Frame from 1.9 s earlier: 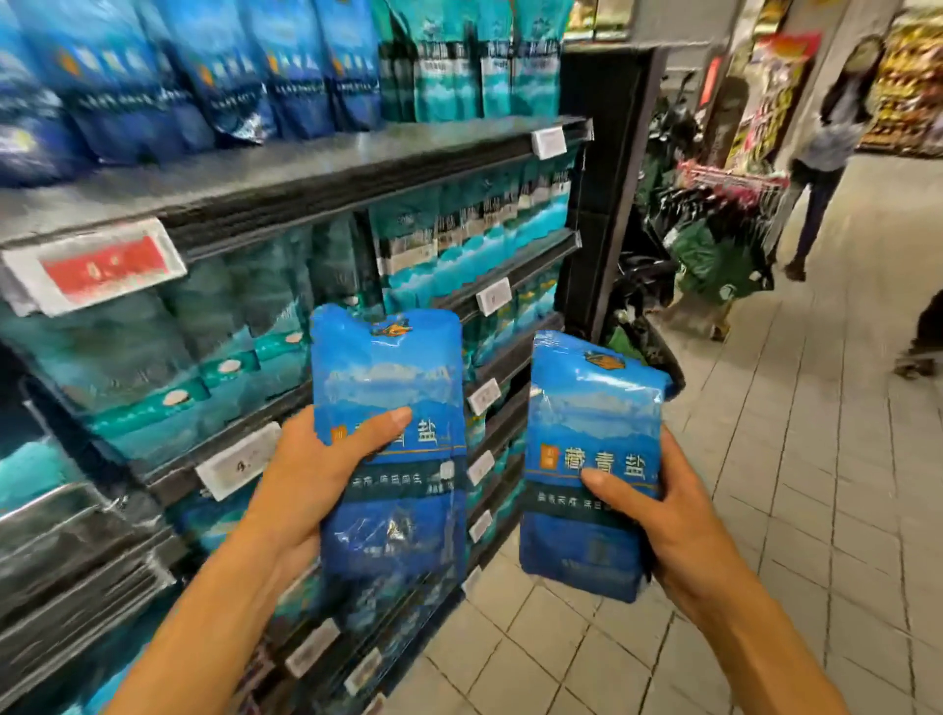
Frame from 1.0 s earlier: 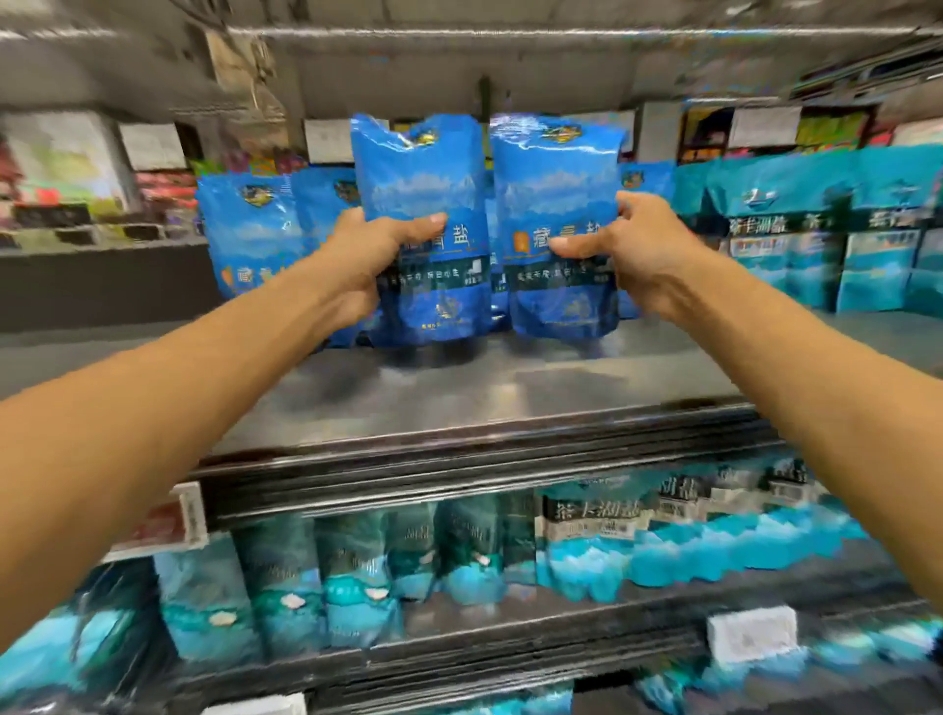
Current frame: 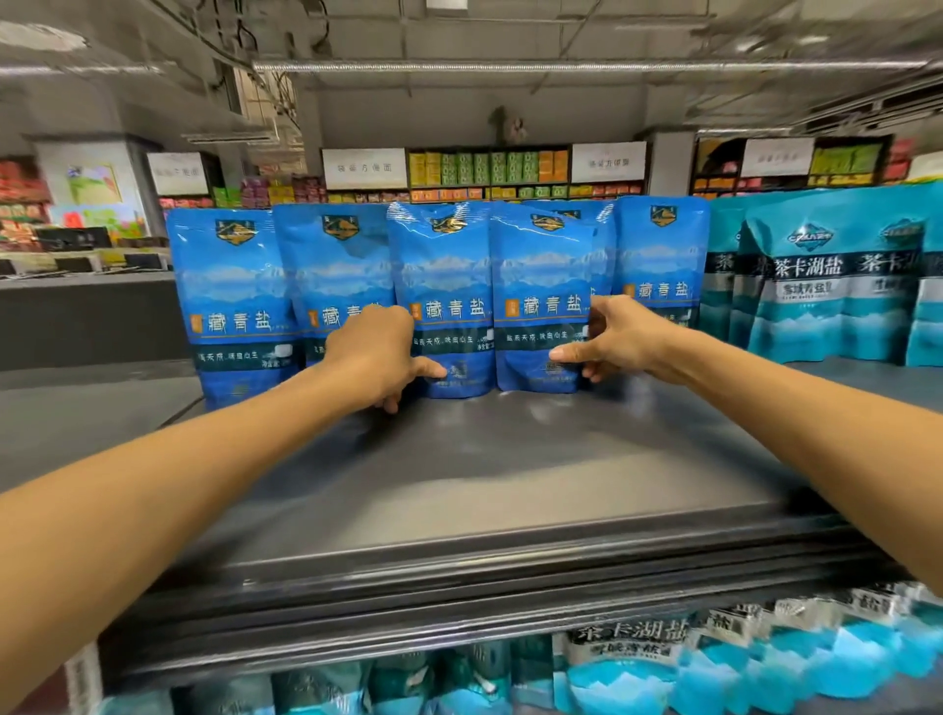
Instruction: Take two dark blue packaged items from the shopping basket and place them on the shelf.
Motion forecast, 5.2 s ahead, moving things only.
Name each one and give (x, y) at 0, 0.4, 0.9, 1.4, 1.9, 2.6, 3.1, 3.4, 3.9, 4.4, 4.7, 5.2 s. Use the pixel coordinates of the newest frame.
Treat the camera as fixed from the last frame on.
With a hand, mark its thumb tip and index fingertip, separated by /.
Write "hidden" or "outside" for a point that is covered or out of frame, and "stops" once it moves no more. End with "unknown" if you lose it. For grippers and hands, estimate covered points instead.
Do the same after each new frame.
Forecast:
left hand: (446, 363)/(397, 377) (451, 363)/(395, 390) (392, 343)/(387, 385) (212, 438)/(231, 517) outside unknown
right hand: (548, 356)/(575, 339) (538, 358)/(591, 351) (540, 340)/(578, 364) (307, 576)/(350, 588) outside outside unknown

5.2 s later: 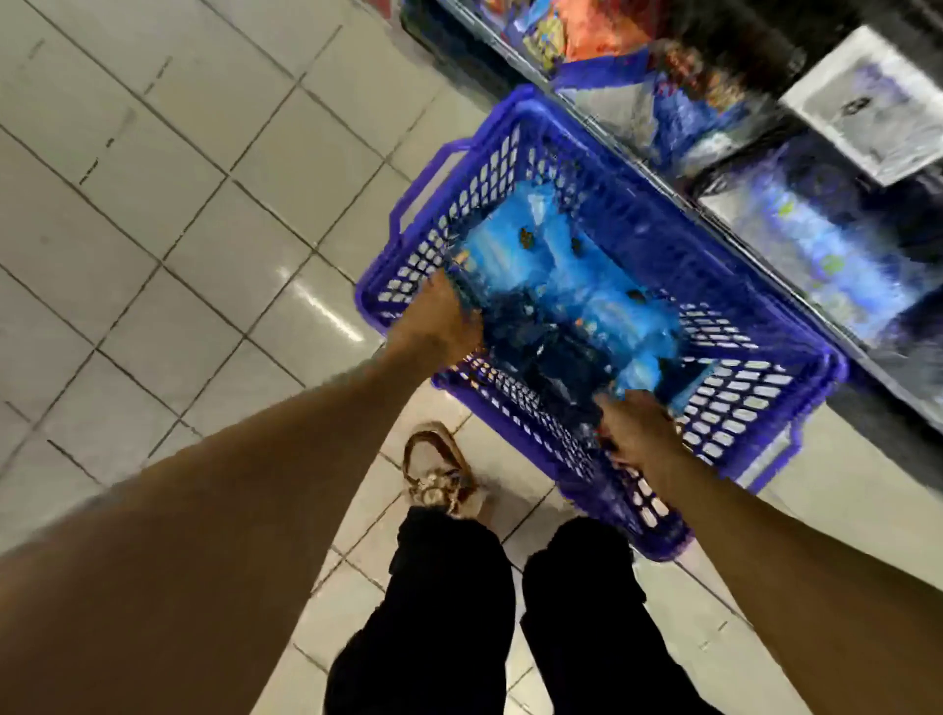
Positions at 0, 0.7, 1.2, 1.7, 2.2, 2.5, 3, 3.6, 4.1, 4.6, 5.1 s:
blue salt pouch: (494, 265) (499, 283) (519, 329) hidden hidden hidden hidden hidden hidden hidden hidden
blue salt pouch: (611, 336) (606, 327) (648, 415) hidden hidden hidden hidden hidden hidden hidden hidden
left hand: (473, 318)/(455, 299) (506, 328)/(485, 300) (531, 366)/(532, 337) unknown
right hand: (592, 391)/(591, 413) (569, 337)/(600, 338) (644, 427)/(633, 417) unknown

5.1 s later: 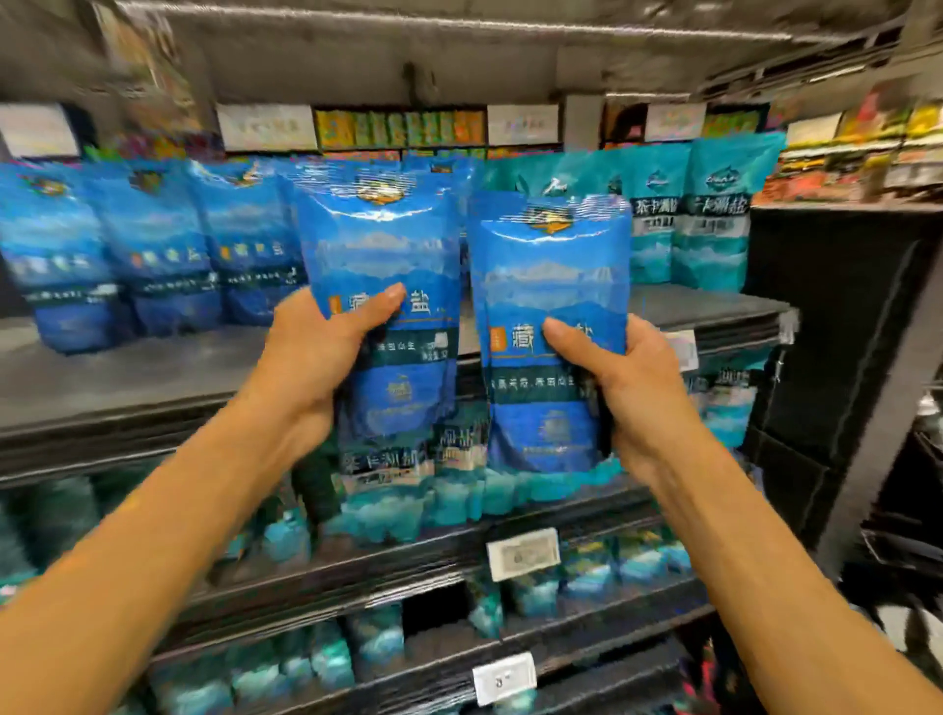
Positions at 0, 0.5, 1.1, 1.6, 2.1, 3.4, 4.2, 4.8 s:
blue salt pouch: (383, 302) (385, 201) (388, 235) (381, 233) (385, 230) hidden hidden hidden
blue salt pouch: (550, 332) (480, 197) (459, 226) (448, 226) (450, 224) hidden hidden hidden
left hand: (400, 296)/(400, 281) (401, 200)/(396, 192) (405, 289)/(379, 285) (394, 283)/(363, 295) (365, 275)/(354, 291) outside outside unknown
right hand: (546, 334)/(544, 318) (472, 204)/(476, 195) (462, 275)/(459, 261) (450, 267)/(464, 262) (461, 282)/(483, 281) outside outside outside

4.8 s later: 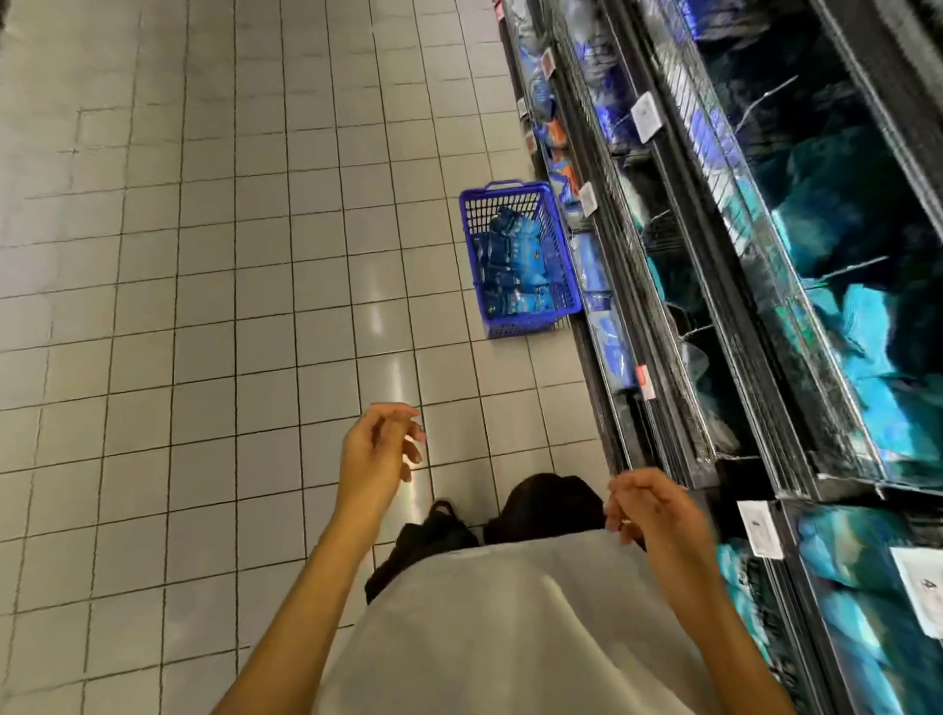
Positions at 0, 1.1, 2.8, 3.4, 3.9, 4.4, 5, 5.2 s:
blue salt pouch: hidden hidden (516, 262) (500, 236) (498, 177) (537, 80) (579, 148) (584, 200)
blue salt pouch: hidden hidden (523, 306) (508, 247) (509, 203) (583, 169) (542, 242) (495, 291)
left hand: (401, 418)/(417, 417) (390, 106)/(402, 114) (505, 272)/(506, 269) (488, 246)/(499, 244) (485, 192)/(500, 190) (521, 80)/(531, 93) (555, 140)/(583, 153) (569, 199)/(591, 201)
right hand: (615, 496)/(607, 492) (489, 72)/(489, 76) (514, 314)/(541, 325) (506, 241)/(516, 242) (507, 188)/(505, 201) (579, 159)/(585, 176) (547, 244)/(553, 260) (493, 299)/(507, 312)

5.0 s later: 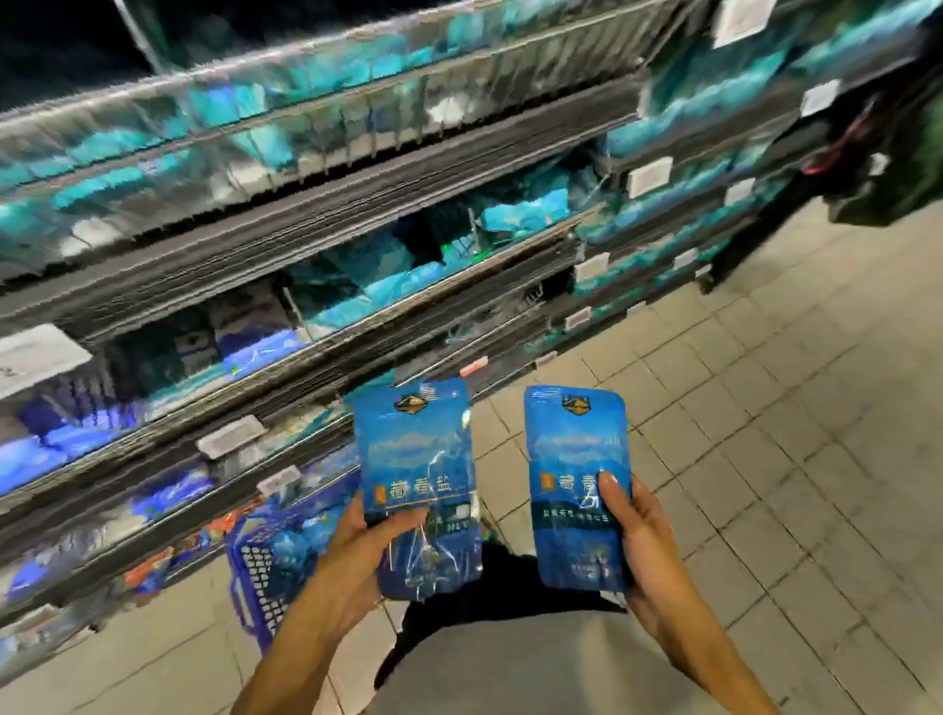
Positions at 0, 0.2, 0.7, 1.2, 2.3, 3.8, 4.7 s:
blue salt pouch: (418, 486) (517, 458) (832, 419) outside outside outside outside
blue salt pouch: (579, 486) (702, 515) outside outside outside outside outside
left hand: (427, 518)/(412, 481) (516, 475)/(505, 450) (837, 436)/(795, 411) outside outside outside outside
right hand: (598, 479)/(586, 469) (713, 511)/(699, 493) outside outside outside outside outside

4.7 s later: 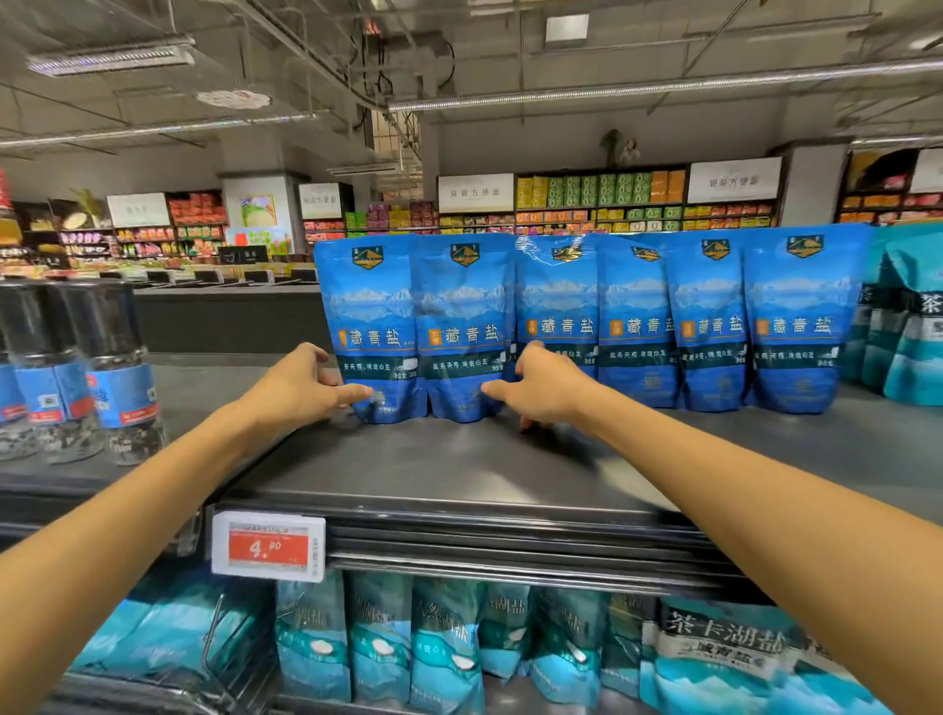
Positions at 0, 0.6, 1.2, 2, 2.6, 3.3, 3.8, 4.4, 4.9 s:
left hand: (373, 393)/(336, 366) (302, 468)/(322, 464) outside unknown
right hand: (482, 381)/(519, 379) (437, 501)/(430, 509) outside unknown

